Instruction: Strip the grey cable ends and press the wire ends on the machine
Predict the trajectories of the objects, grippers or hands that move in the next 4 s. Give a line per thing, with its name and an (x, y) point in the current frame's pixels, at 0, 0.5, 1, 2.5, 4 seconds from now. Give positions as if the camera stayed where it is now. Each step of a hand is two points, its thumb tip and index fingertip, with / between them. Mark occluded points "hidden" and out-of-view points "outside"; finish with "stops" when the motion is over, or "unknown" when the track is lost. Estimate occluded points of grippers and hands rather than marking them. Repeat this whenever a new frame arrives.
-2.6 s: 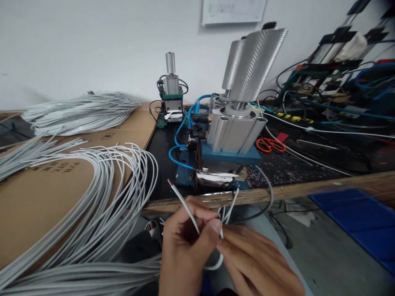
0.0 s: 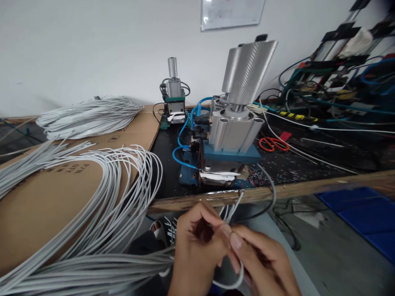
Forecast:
grey cable: (239, 278) (244, 277) (243, 274) (226, 218) (224, 216)
left hand: (228, 225)/(220, 236) (234, 225)/(225, 233) (235, 222)/(234, 223) (220, 220)/(218, 212) (224, 222)/(221, 215)

